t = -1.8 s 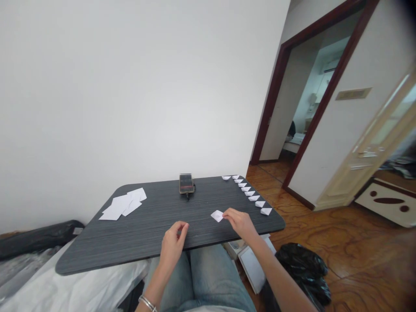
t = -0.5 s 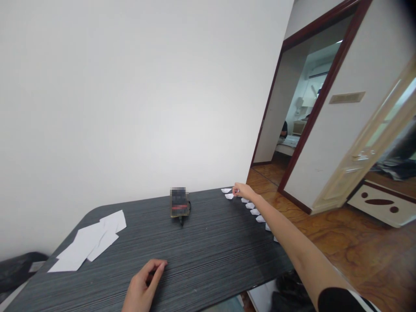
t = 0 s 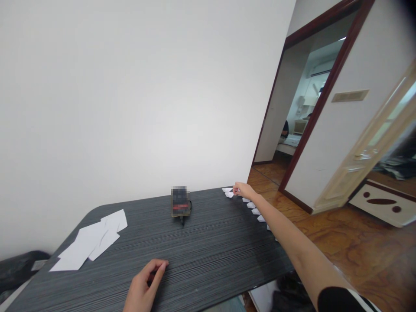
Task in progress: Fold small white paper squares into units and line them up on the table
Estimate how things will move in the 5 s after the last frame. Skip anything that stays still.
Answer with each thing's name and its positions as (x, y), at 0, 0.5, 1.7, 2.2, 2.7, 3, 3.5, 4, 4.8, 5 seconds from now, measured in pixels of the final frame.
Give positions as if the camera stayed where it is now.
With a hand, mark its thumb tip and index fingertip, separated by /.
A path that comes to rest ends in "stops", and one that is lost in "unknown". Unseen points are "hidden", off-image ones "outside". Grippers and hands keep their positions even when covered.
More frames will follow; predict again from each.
small white paper sheet: (80, 248) (80, 248) (80, 248) (80, 248) (80, 248) (80, 248) (78, 255) (65, 270) (190, 264) (189, 263)
left hand: (167, 265)/(170, 267) (168, 266)/(171, 269) (168, 267)/(171, 270) (165, 267)/(168, 273) (156, 280)/(163, 284) (162, 303)/(164, 276) outside/(63, 300) outside outside/(176, 301) outside/(175, 292)

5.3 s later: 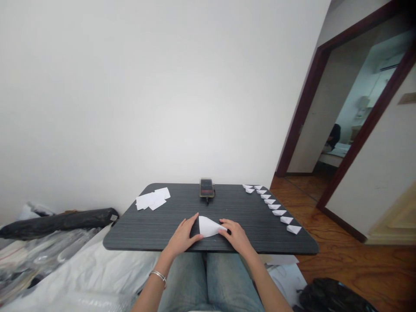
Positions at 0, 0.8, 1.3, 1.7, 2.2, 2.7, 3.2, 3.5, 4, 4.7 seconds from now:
small white paper sheet: (210, 227) (213, 221) (205, 214) (222, 218) (218, 224) (214, 222) (214, 224) (213, 228) (214, 233) (215, 234)
left hand: (201, 236)/(200, 214) (206, 219)/(203, 226) (199, 217)/(195, 219) (206, 220)/(205, 222) (209, 228)/(213, 223) (211, 229)/(211, 230) (211, 227)/(203, 219) (214, 229)/(213, 227) (216, 233)/(216, 230) (217, 232)/(217, 232)
right hand: (220, 228)/(218, 228) (221, 220)/(225, 230) (222, 225)/(218, 216) (231, 221)/(227, 216) (226, 224)/(223, 219) (218, 231)/(219, 234) (220, 226)/(223, 235) (219, 231)/(220, 237) (223, 232)/(223, 233) (225, 233)/(224, 246)

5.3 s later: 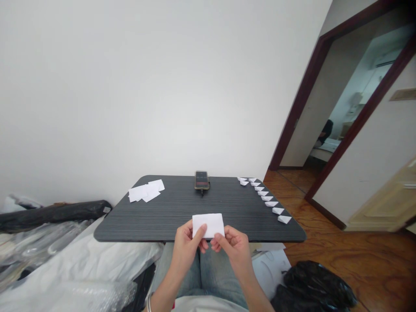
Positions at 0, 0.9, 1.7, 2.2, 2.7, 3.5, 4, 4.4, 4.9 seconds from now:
small white paper sheet: (208, 225) (212, 224) (212, 224) (214, 222) (212, 224) (204, 218) (211, 221) (209, 223) (216, 218)
left hand: (209, 224)/(208, 229) (214, 229)/(212, 233) (216, 232)/(212, 239) (208, 228)/(209, 243) (213, 231)/(213, 238) (206, 225)/(202, 234) (209, 228)/(209, 237) (215, 233)/(212, 239) (199, 223)/(195, 231)
right hand: (214, 233)/(214, 240) (219, 228)/(218, 242) (221, 228)/(221, 244) (222, 226)/(221, 241) (213, 232)/(214, 238) (231, 226)/(237, 241) (220, 230)/(219, 246) (219, 232)/(218, 248) (226, 228)/(223, 242)

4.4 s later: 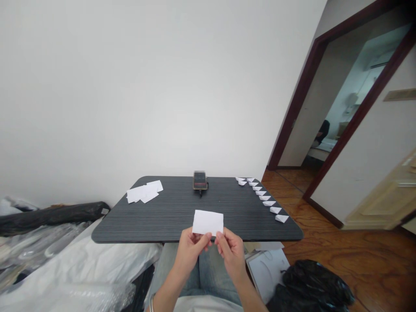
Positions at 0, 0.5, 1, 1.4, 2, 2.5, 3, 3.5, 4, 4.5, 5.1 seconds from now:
small white paper sheet: (208, 223) (215, 218) (207, 234) (205, 231) (210, 234) (212, 228) (211, 232) (211, 233) (209, 234) (211, 239) (209, 238)
left hand: (214, 233)/(211, 239) (198, 223)/(194, 231) (208, 231)/(203, 233) (209, 230)/(206, 230) (207, 234)/(210, 231) (210, 233)/(205, 245) (212, 233)/(211, 227) (210, 232)/(209, 229) (211, 231)/(210, 232) stops
right hand: (218, 232)/(217, 248) (224, 228)/(222, 242) (221, 226)/(222, 242) (217, 235)/(210, 235) (217, 235)/(210, 235) (219, 230)/(216, 242) (218, 230)/(219, 246) (217, 228)/(219, 229) (215, 230)/(217, 239) (223, 225)/(222, 235) (220, 229)/(216, 233)

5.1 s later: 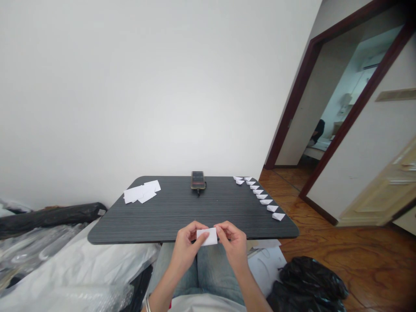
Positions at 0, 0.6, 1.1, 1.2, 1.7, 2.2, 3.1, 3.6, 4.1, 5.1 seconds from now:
left hand: (210, 232)/(209, 234) (207, 229)/(206, 230) (208, 230)/(203, 235) (211, 232)/(205, 237) (204, 227)/(202, 233) (208, 231)/(207, 233) (209, 236)/(206, 241) (209, 236)/(204, 243) (208, 234)/(205, 243) (202, 224)/(201, 232)
right hand: (217, 227)/(213, 232) (220, 225)/(215, 232) (216, 228)/(213, 237) (218, 227)/(215, 237) (215, 229)/(213, 235) (217, 231)/(214, 241) (217, 236)/(215, 244) (215, 236)/(214, 242) (214, 234)/(212, 242) (208, 236)/(209, 245)

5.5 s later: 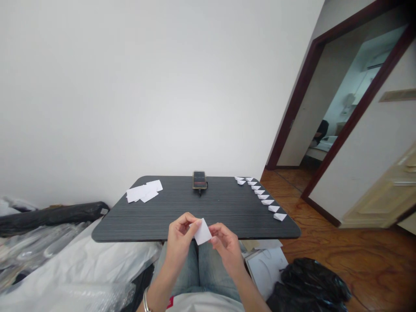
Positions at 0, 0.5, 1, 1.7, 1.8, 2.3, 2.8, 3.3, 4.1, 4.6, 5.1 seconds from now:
small white paper sheet: (203, 232) (209, 240) (207, 235) (196, 229) (192, 227) (205, 239) (208, 232) (210, 230) (209, 238) (214, 234) (211, 233)
left hand: (202, 221)/(200, 228) (209, 227)/(209, 235) (202, 224)/(205, 232) (192, 218)/(193, 228) (190, 216)/(191, 226) (202, 224)/(203, 234) (182, 214)/(187, 214) (192, 215)/(195, 217) (209, 221)/(211, 228) (209, 225)/(210, 229) (211, 230)/(209, 219)
right hand: (210, 235)/(206, 236) (213, 234)/(211, 245) (212, 232)/(211, 243) (209, 236)/(211, 249) (210, 236)/(210, 247) (210, 234)/(212, 250) (216, 233)/(218, 249) (219, 232)/(220, 247) (213, 233)/(215, 247) (220, 229)/(218, 241) (217, 228)/(216, 226)

